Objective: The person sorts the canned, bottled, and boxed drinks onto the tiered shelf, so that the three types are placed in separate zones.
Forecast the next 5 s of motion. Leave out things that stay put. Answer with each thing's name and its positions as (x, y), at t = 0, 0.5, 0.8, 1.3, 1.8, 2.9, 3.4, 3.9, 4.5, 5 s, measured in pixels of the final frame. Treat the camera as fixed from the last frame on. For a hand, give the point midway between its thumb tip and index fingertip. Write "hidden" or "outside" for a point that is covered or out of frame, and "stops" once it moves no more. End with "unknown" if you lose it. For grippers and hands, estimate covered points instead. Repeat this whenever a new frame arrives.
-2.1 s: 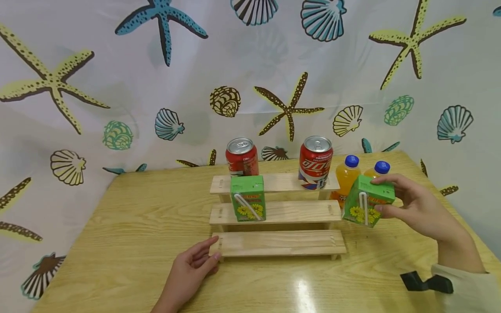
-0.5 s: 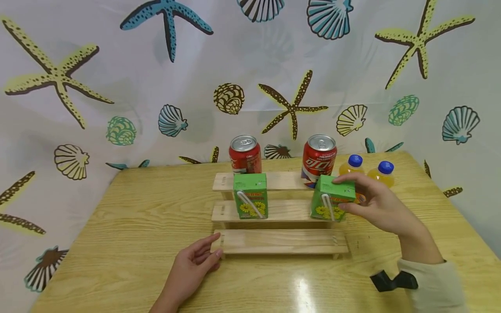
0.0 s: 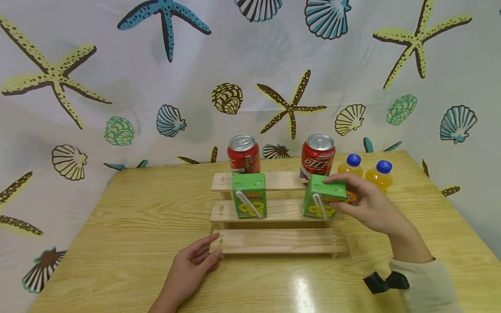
right hand: (308, 190) (304, 188) (305, 188) (309, 185) (311, 183) (327, 181) (333, 183) (342, 182) (354, 180) (357, 180)

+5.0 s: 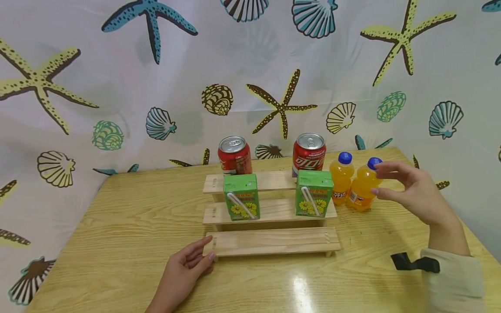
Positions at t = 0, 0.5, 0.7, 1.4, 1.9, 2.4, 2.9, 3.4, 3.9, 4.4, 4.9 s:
right hand: (349, 178) (351, 175) (351, 175) (353, 175) (350, 174) (348, 172) (345, 170) stops

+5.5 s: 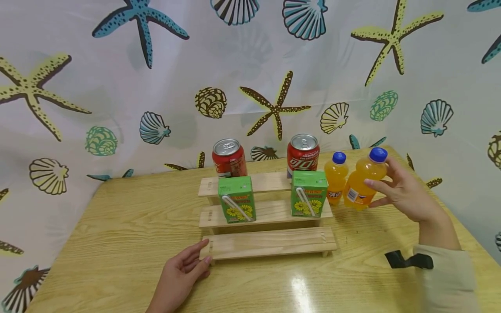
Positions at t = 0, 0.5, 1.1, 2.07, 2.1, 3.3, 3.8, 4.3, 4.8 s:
orange soda bottle with blue cap: (366, 179) (368, 181) (369, 182) (365, 187) (366, 187) (359, 200) (354, 204) (343, 211) (332, 220)
right hand: (339, 167) (342, 167) (345, 168) (343, 172) (343, 172) (336, 188) (332, 191) (322, 198) (311, 205)

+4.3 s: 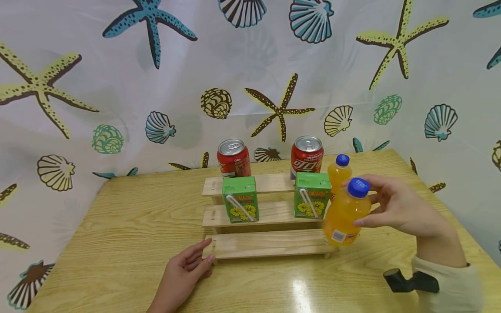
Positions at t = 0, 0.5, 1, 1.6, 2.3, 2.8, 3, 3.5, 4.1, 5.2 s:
orange soda bottle with blue cap: (347, 213) (335, 222) (322, 227) (306, 231) (286, 234) (271, 234) (267, 232) (256, 230) (245, 229) (239, 228)
right hand: (326, 199) (315, 206) (303, 211) (287, 216) (267, 220) (255, 218) (250, 216) (239, 214) (228, 213) (225, 212)

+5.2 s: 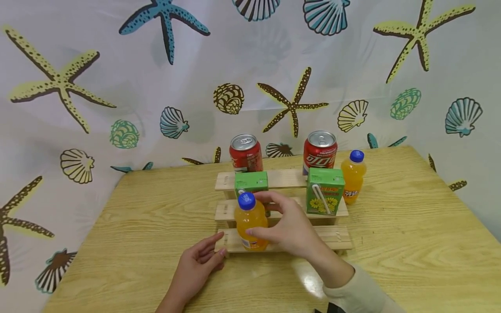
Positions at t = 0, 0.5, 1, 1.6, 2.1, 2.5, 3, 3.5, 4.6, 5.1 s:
right hand: (237, 207) (243, 205) (252, 202) (260, 198) (267, 197) (275, 194) (292, 187) (306, 181) (324, 176) (329, 175)

